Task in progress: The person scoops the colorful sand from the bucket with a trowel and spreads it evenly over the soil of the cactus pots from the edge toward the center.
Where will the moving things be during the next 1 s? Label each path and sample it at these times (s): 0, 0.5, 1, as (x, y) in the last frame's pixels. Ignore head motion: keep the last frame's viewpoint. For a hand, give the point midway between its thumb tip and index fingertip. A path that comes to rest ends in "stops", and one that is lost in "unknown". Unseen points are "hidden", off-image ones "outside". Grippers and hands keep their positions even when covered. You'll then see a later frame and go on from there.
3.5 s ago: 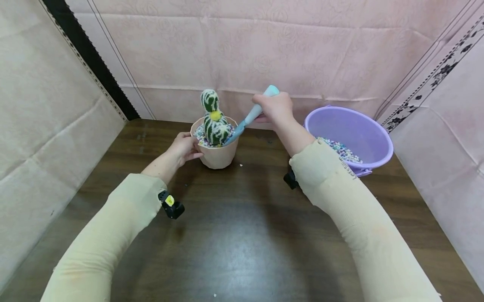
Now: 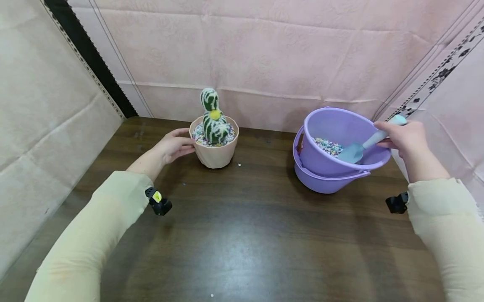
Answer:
light blue trowel: (370, 142) (356, 144) hidden
right hand: (377, 125) (366, 127) unknown

